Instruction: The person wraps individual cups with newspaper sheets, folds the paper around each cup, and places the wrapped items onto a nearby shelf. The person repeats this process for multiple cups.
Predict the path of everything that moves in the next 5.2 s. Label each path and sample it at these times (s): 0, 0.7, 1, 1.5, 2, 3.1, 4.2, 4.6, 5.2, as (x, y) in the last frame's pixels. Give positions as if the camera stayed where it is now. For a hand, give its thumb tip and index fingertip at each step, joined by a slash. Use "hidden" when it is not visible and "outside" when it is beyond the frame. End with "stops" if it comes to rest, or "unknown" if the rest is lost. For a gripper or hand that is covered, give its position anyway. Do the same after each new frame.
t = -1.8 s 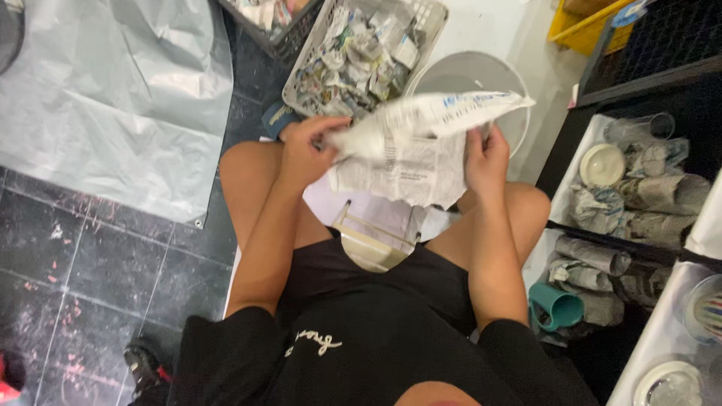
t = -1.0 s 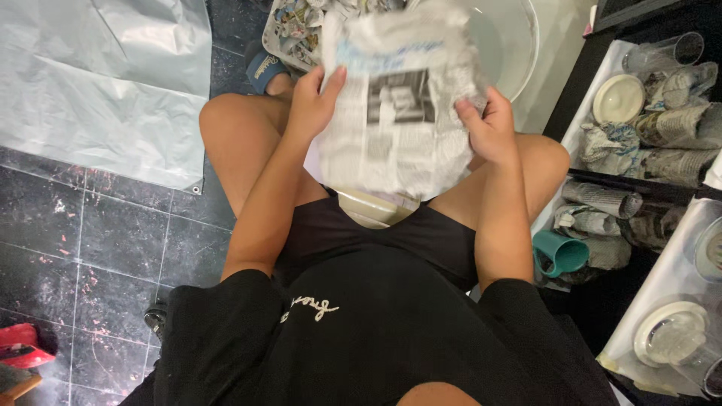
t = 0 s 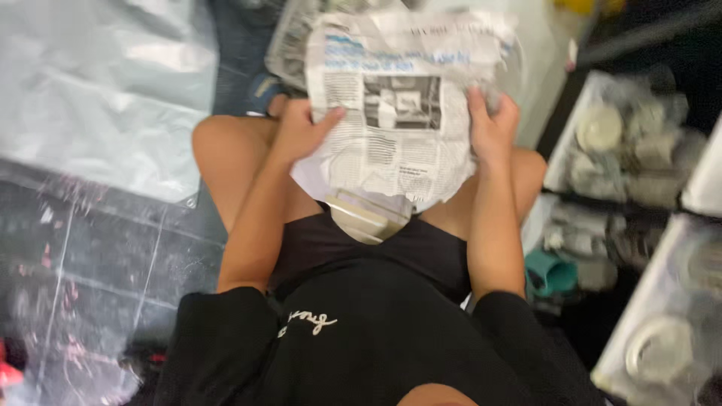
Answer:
newspaper sheet with blue headline: (403, 104) (372, 73) (375, 98) (393, 100) (387, 132) (343, 182) (372, 120) (367, 125) (350, 121)
left hand: (339, 107)/(340, 101) (306, 102)/(305, 109) (324, 114)/(326, 107) (340, 118)/(340, 104) (317, 113)/(316, 114) (329, 128)/(337, 100) (361, 114)/(362, 106) (344, 93)/(347, 94) (291, 66)/(295, 61)
right hand: (473, 90)/(477, 94) (434, 113)/(431, 113) (453, 116)/(455, 100) (452, 105)/(459, 87) (465, 100)/(466, 105) (364, 159)/(354, 120) (401, 108)/(399, 97) (393, 113)/(394, 104) (390, 125)/(389, 127)

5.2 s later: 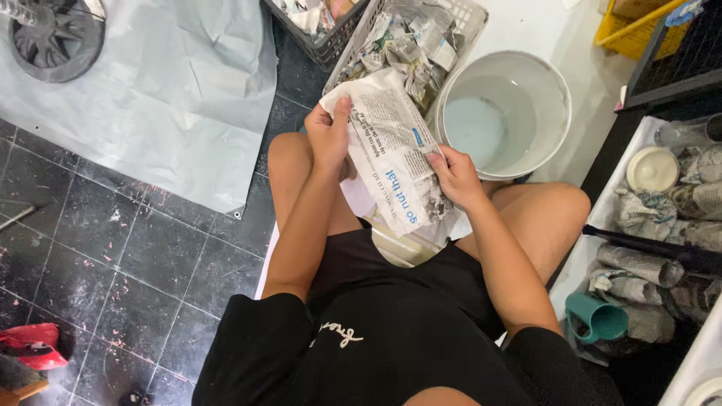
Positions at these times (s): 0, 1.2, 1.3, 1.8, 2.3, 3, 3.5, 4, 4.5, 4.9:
newspaper sheet with blue headline: (393, 150) (431, 165) (430, 171) (426, 159) (428, 141) (418, 136) (422, 145) (433, 137) (419, 152) (421, 155)
left hand: (345, 98)/(349, 94) (402, 147)/(405, 137) (396, 147)/(401, 146) (387, 137)/(396, 113) (407, 139)/(410, 131) (398, 135)/(402, 125) (404, 150)/(403, 145) (398, 148)/(407, 127) (418, 144)/(416, 135) (414, 142)/(408, 146)
right hand: (430, 156)/(428, 158) (461, 140)/(461, 130) (463, 142)/(462, 135) (470, 140)/(463, 146) (467, 140)/(489, 108) (445, 139)/(445, 136) (456, 140)/(456, 131) (459, 134)/(470, 114) (436, 133)/(437, 129) (453, 126)/(450, 129)

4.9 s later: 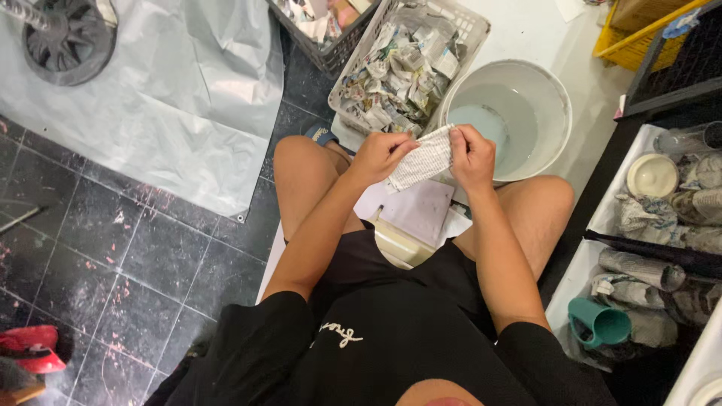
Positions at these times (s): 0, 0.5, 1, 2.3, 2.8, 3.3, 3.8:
newspaper sheet with blue headline: (422, 157) (424, 143) (422, 143) (417, 149) (422, 149) (416, 152) (408, 152)
left hand: (416, 144)/(409, 148) (416, 141)/(416, 133) (408, 146)/(413, 132) (405, 137)/(409, 132) (408, 149)/(417, 133) (401, 147)/(413, 146) (401, 155)/(402, 148)
right hand: (453, 130)/(450, 133) (437, 149)/(442, 132) (427, 151)/(425, 145) (430, 147)/(430, 134) (431, 147)/(431, 136) (432, 153)/(430, 143) (416, 158)/(414, 143)

